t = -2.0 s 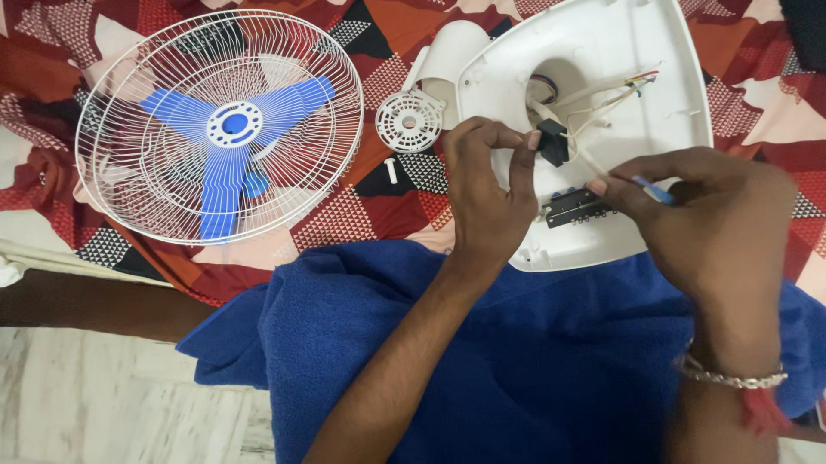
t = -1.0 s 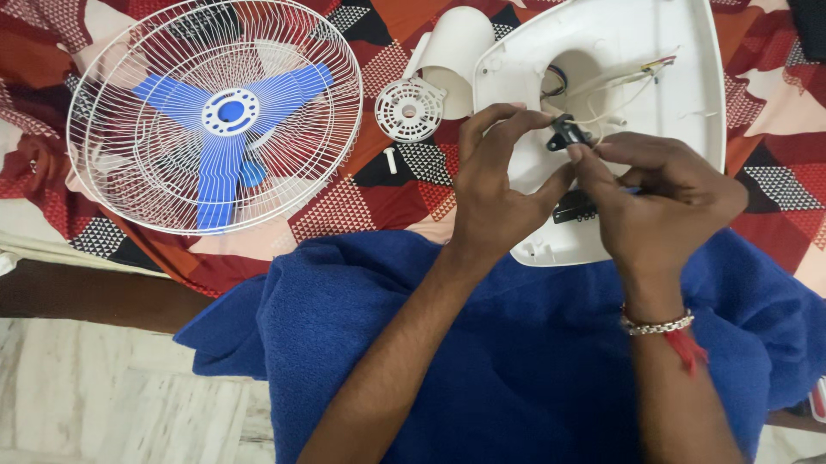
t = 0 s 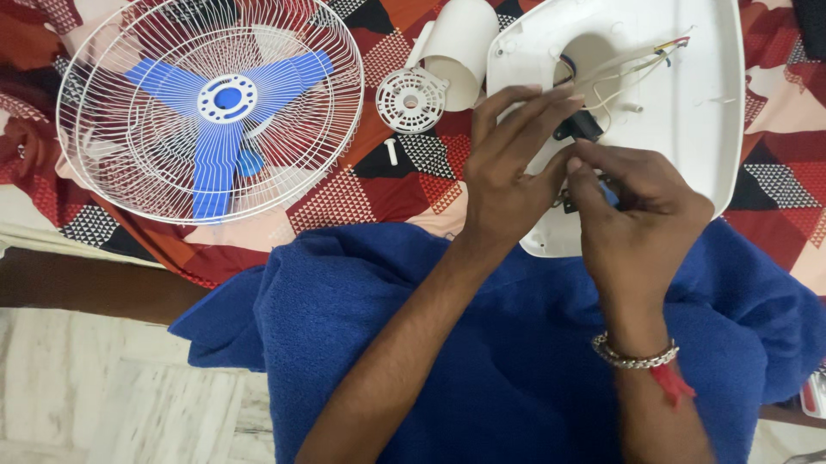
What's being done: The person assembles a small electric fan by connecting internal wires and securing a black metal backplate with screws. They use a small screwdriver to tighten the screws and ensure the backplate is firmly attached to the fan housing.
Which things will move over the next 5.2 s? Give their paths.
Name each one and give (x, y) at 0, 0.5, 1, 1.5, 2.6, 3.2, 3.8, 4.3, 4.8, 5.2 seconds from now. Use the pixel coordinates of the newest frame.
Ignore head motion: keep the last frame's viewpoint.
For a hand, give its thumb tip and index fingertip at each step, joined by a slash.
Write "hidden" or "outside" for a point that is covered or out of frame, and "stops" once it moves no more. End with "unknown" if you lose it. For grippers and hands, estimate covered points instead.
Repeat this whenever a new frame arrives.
small blue screwdriver: (608, 195) (617, 188) (605, 187) (598, 172) (595, 188) (590, 192) (601, 188) (652, 143) (620, 177) hidden
left hand: (578, 147)/(575, 98) (583, 152)/(584, 106) (580, 149)/(585, 106) (572, 145)/(581, 107) (571, 154)/(573, 105) (573, 157)/(574, 104) (575, 157)/(571, 103) (585, 144)/(570, 104) (593, 141)/(578, 103) (599, 146)/(581, 101)
right hand: (577, 163)/(587, 142) (589, 145)/(600, 137) (577, 153)/(592, 140) (579, 154)/(587, 139) (570, 176)/(577, 143) (567, 176)/(575, 139) (570, 172)/(575, 131) (631, 180)/(619, 155) (623, 159)/(630, 149) (598, 168)/(603, 154)

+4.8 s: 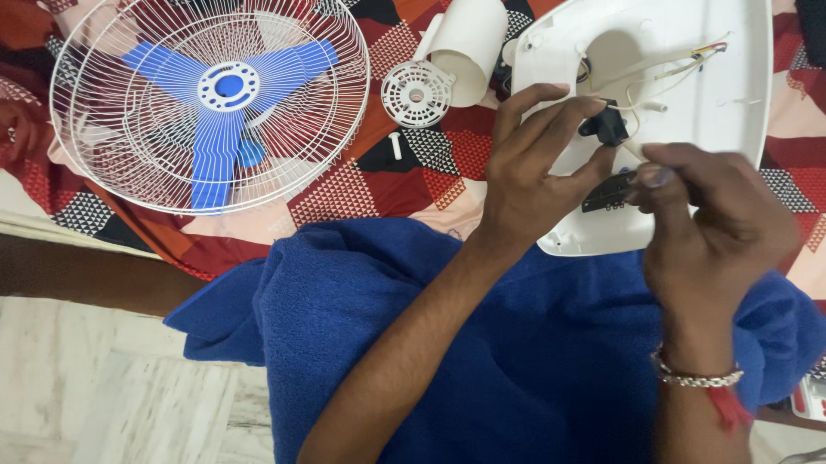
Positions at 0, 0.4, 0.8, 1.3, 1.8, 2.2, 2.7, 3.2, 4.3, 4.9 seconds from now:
white plastic fan base housing: (641, 108) (645, 108) (642, 109) (642, 109) (643, 109) (643, 110) (643, 110) (642, 108) (660, 113) (647, 110)
small blue screwdriver: (641, 178) hidden hidden hidden hidden (631, 148) (622, 143) (613, 140) hidden (625, 143)
left hand: (610, 142)/(599, 102) (616, 146)/(602, 100) (619, 149)/(601, 103) (616, 150)/(600, 103) (619, 153)/(604, 104) (609, 147)/(605, 108) (584, 145)/(604, 112) (579, 137)/(519, 71) (566, 144)/(526, 65) (579, 141)/(577, 102)
right hand: (646, 160)/(653, 150) (617, 168)/(624, 154) (620, 163)/(620, 161) (624, 167)/(615, 159) (627, 165)/(611, 156) (627, 156)/(637, 121) (634, 149)/(634, 124) (641, 138)/(643, 120) (609, 143)/(609, 143) (626, 142)/(638, 137)

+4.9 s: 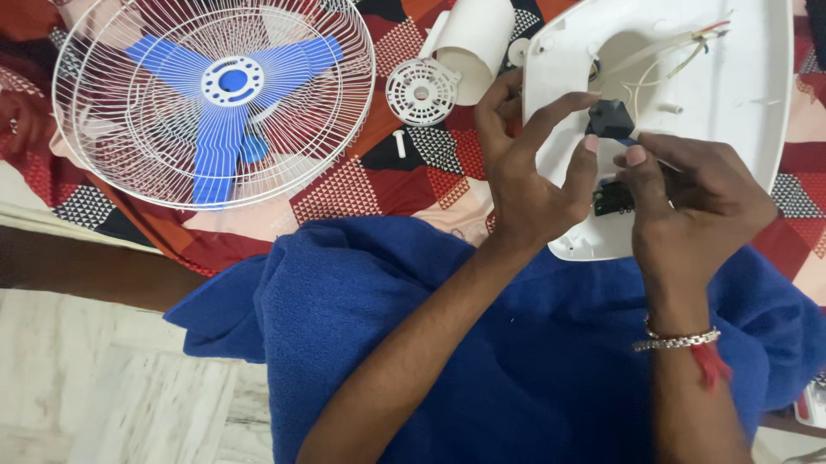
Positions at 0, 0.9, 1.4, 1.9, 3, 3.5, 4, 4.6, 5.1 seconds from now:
white plastic fan base housing: (656, 111) (652, 115) (654, 115) (657, 109) (682, 100) (681, 103) stops
small blue screwdriver: (632, 144) (524, 319) (533, 319) (661, 276) (633, 229) (621, 227) (624, 229) (661, 192) (672, 175)
black box capacitor with wires: (610, 120) (621, 110) (632, 120) (650, 112) stops
left hand: (586, 142)/(585, 102) (610, 139)/(591, 122) (592, 139)/(593, 115) (562, 155)/(581, 78) (586, 184)/(563, 39) (590, 180)/(564, 36) (607, 190)/(570, 31) (606, 185)/(574, 35) (616, 193)/(583, 28)
right hand: (634, 143)/(646, 139) (510, 330)/(523, 313) (533, 334)/(531, 320) (612, 284)/(616, 258) (611, 207)/(687, 193) (601, 195)/(684, 160) (607, 199)/(677, 151) (617, 186)/(716, 117) (612, 182)/(692, 127)

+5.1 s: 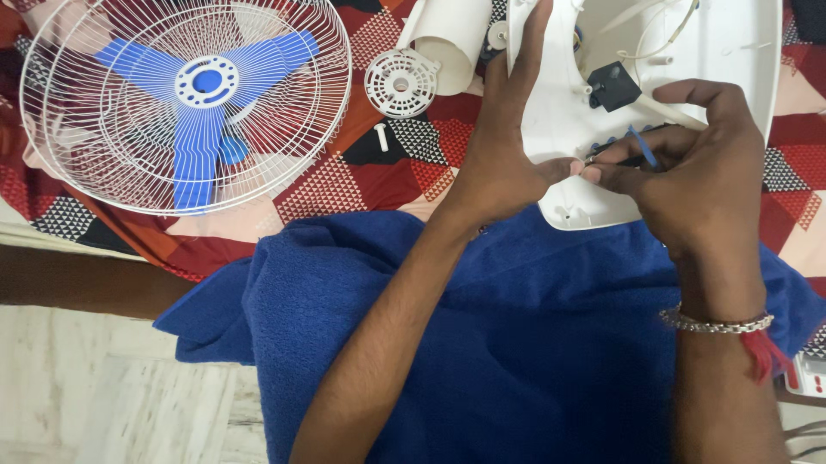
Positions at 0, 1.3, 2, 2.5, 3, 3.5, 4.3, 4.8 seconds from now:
small blue screwdriver: (645, 150) (655, 191) (607, 208) (609, 205) (608, 202) (608, 200) (624, 193) (639, 195)
left hand: (591, 171)/(542, 1) (582, 162)/(532, 11) (590, 171)/(533, 7) (589, 170)/(531, 24) (588, 169)/(535, 12) (581, 165)/(532, 18) (588, 167)/(537, 15) (583, 171)/(549, 16)
right hand: (587, 160)/(662, 99) (631, 178)/(637, 164) (595, 191)/(595, 194) (598, 190)/(599, 192) (601, 190)/(599, 193) (598, 190)/(597, 193) (610, 176)/(617, 172) (607, 176)/(630, 165)

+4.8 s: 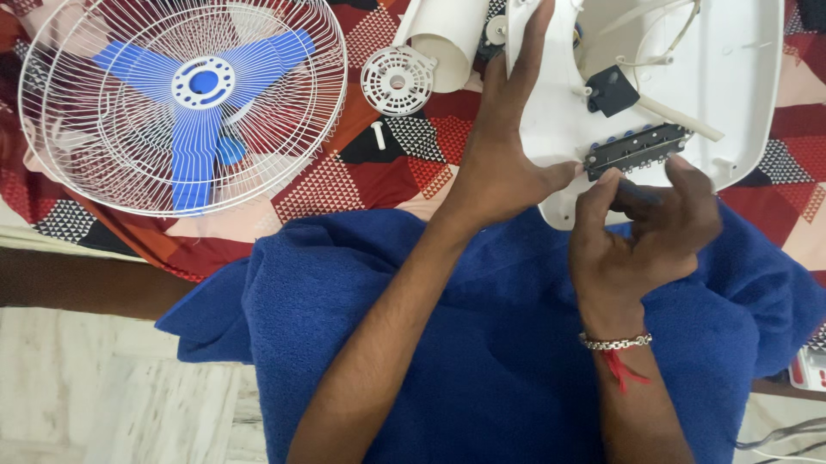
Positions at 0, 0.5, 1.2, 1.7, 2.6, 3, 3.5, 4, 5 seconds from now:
small blue screwdriver: (636, 192) (617, 194) (608, 205) (650, 194) (613, 196) (608, 200) (606, 198) (636, 176) (643, 190)
left hand: (578, 168)/(538, 11) (574, 165)/(524, 3) (578, 169)/(539, 2) (572, 164)/(521, 12) (584, 171)/(531, 10) (587, 170)/(531, 8) (584, 168)/(536, 5) (589, 170)/(550, 12) (583, 170)/(537, 18)
right hand: (603, 172)/(626, 161) (653, 179)/(679, 167) (640, 237)/(620, 195) (631, 204)/(663, 190) (602, 182)/(604, 182) (603, 186)/(596, 188) (619, 193)/(596, 180) (611, 176)/(653, 150) (624, 172)/(660, 176)

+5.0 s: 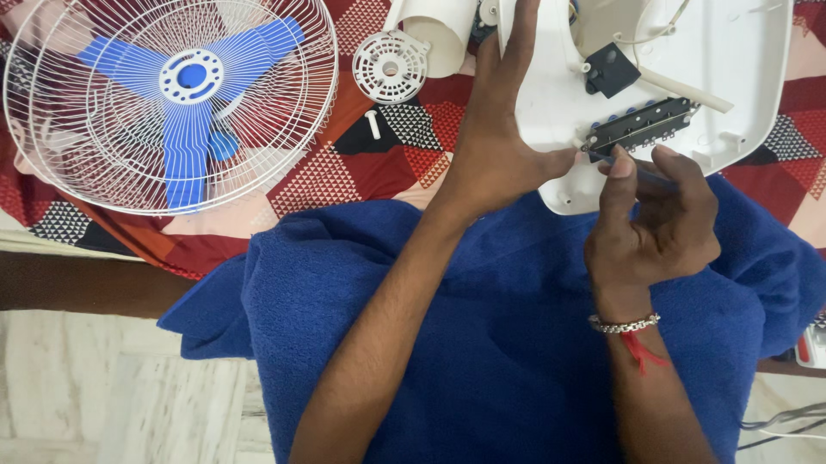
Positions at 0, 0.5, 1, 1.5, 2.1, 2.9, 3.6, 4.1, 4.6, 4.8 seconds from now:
small blue screwdriver: (641, 171) (643, 173) (612, 172) (627, 169) (610, 178) (622, 182) (626, 179) (616, 162) (599, 162) (601, 160)
left hand: (578, 152)/outside (577, 155)/outside (580, 152)/outside (575, 157)/outside (581, 153)/outside (575, 154)/outside (581, 160)/outside (583, 156)/outside (584, 156)/(540, 1) (582, 154)/(542, 1)
right hand: (621, 153)/(658, 156) (621, 149)/(661, 148) (603, 173)/(604, 150) (619, 162)/(633, 157) (614, 168)/(626, 159) (607, 176)/(630, 173) (628, 157)/(639, 157) (629, 147)/(640, 135) (604, 181)/(624, 187) (605, 173)/(634, 188)

